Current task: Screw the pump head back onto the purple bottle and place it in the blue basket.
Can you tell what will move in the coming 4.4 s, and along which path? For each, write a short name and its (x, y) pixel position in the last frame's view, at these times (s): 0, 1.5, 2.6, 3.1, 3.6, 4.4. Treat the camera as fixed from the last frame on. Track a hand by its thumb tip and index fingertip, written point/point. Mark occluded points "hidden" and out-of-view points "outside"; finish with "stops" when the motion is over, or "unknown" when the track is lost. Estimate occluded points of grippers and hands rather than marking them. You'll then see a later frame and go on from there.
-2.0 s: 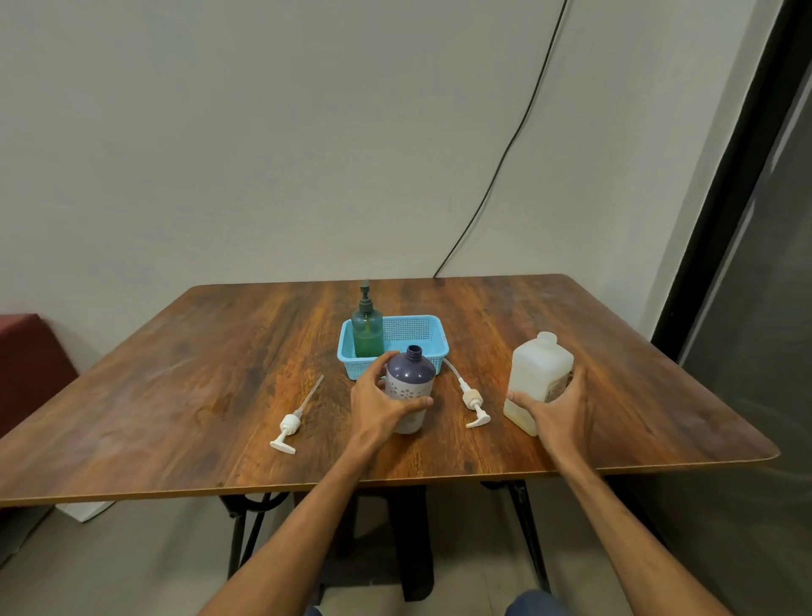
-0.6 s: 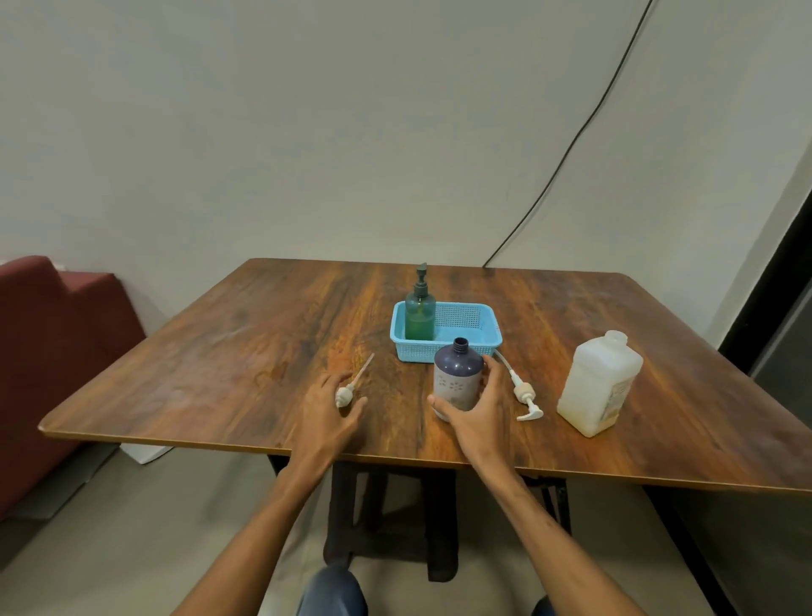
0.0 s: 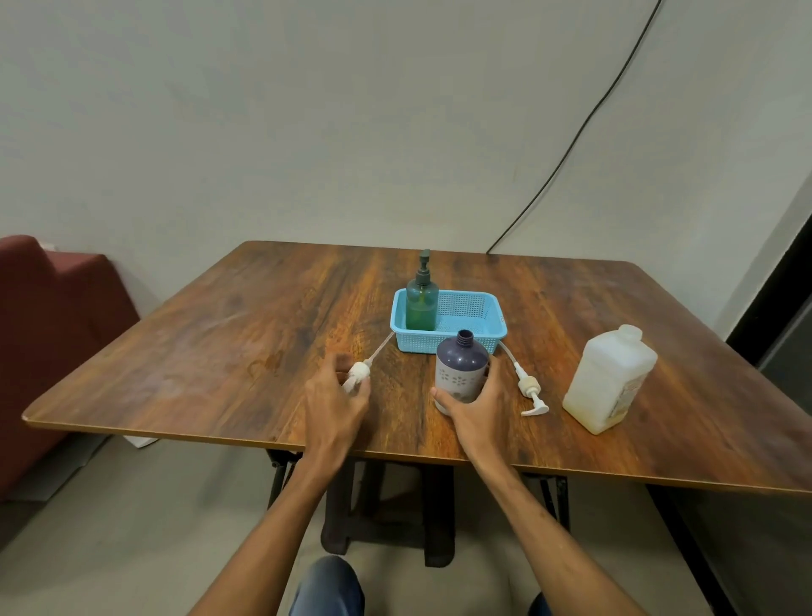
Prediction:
white pump head with short tube: (359, 372) (459, 301) (466, 329) stops
left hand: (372, 376)/(360, 359) (465, 310)/(458, 306) (483, 335)/(463, 322) (476, 336)/(458, 321) (476, 337)/(462, 321) (480, 342)/(462, 318)

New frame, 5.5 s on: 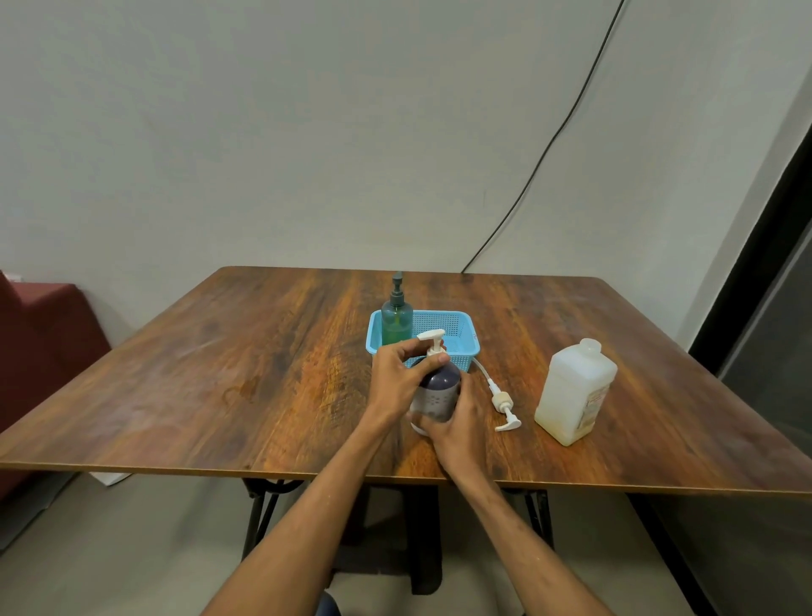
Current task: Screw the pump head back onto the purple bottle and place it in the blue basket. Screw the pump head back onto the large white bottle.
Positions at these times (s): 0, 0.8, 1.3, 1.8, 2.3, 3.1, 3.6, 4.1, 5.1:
purple bottle with white label: (436, 395) (436, 396) (449, 328) (446, 323) (443, 328) (445, 332) (432, 293) (430, 287) (434, 283)
white pump head with short tube: (436, 348) (438, 350) (455, 289) (450, 289) (446, 300) (448, 299) (432, 264) stops
blue plastic basket: (422, 337) (422, 337) (422, 337) (422, 337) (422, 337) (419, 335) (411, 301) stops
left hand: (443, 355)/(437, 341) (439, 361)/(427, 332) (393, 324)/(393, 307) (385, 322)/(389, 310) (384, 325)/(386, 315) (367, 343)/(367, 346) (369, 303)/(371, 306) (375, 293)/(370, 292) (452, 383)/(446, 370)
right hand: (407, 413)/(451, 367) (408, 411)/(449, 367) (429, 347)/(459, 306) (432, 341)/(452, 307) (429, 354)/(452, 318) (468, 346)/(464, 343) (454, 306)/(455, 305) (451, 300)/(453, 298) (494, 397)/(498, 378)

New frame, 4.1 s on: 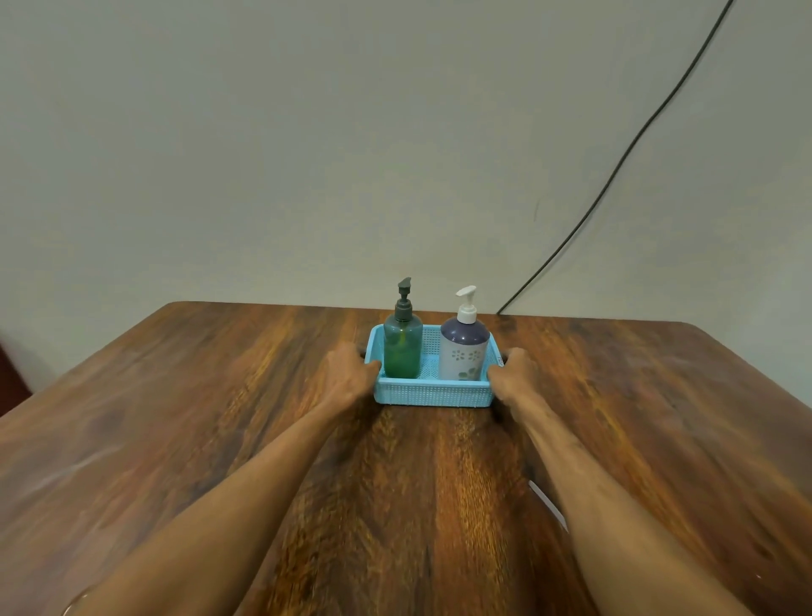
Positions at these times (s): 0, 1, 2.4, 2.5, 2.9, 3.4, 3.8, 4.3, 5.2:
purple bottle with white label: (463, 351) (485, 374) stops
white pump head with short tube: (467, 310) (487, 328) stops
blue plastic basket: (434, 370) (445, 400) stops
left hand: (378, 359)/(369, 355) outside outside outside outside outside outside outside/(807, 598) outside
right hand: (495, 369)/(497, 364) outside unknown

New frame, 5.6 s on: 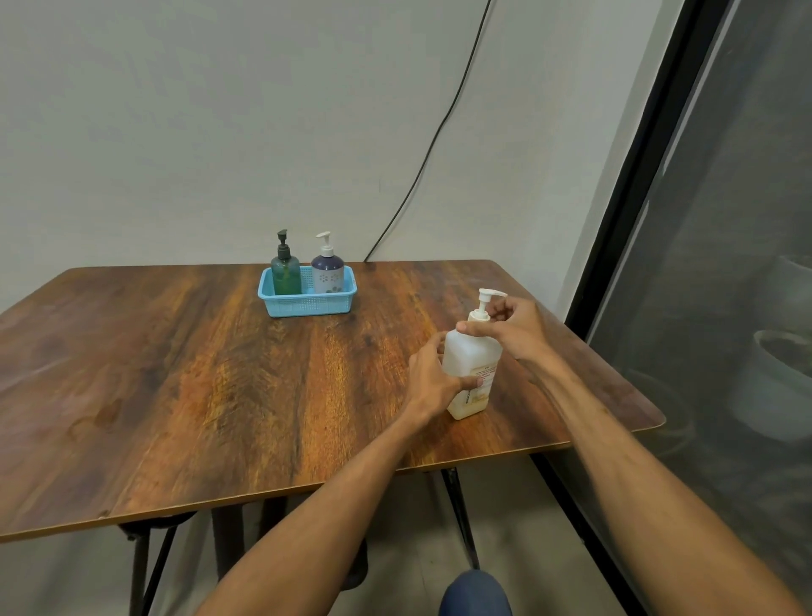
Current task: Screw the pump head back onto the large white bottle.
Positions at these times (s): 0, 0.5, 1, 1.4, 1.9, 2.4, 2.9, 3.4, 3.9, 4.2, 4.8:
right hand: (457, 329)/(482, 318) (466, 332)/(476, 316) (468, 333)/(480, 294) (469, 330)/(476, 301) (473, 335)/(475, 314) (461, 332)/(477, 312) (462, 337)/(479, 315) (468, 336)/(475, 313) (472, 334)/(472, 315) (471, 334)/(473, 315) (476, 380)/(486, 322)

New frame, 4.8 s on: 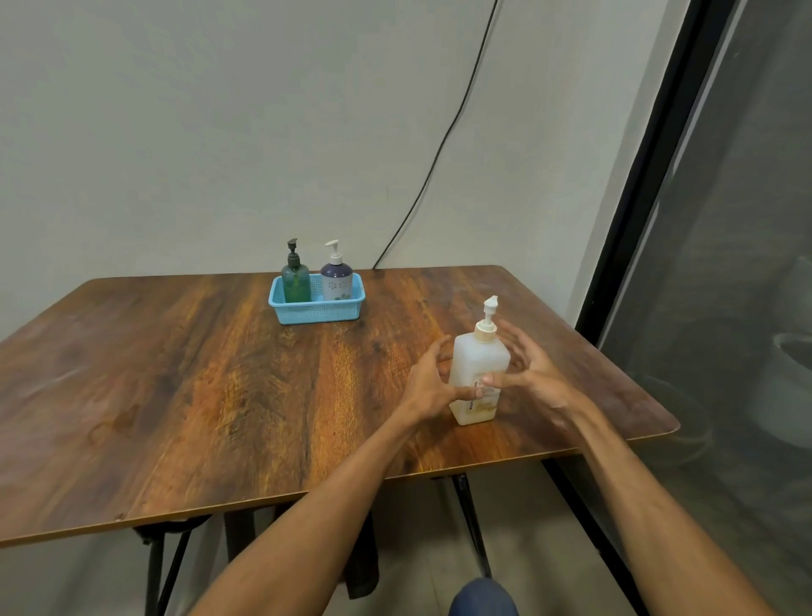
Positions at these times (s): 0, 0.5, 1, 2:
white pump head with long tube: (486, 326) (457, 257) (470, 213) (483, 236)
large white bottle: (478, 377) (452, 300) (466, 242) (480, 256)
left hand: (482, 391)/(449, 337) (444, 315)/(434, 280) (462, 251)/(457, 232) (478, 270)/(463, 252)
right hand: (483, 385)/(492, 327) (448, 314)/(458, 274) (464, 254)/(468, 229) (480, 267)/(482, 240)

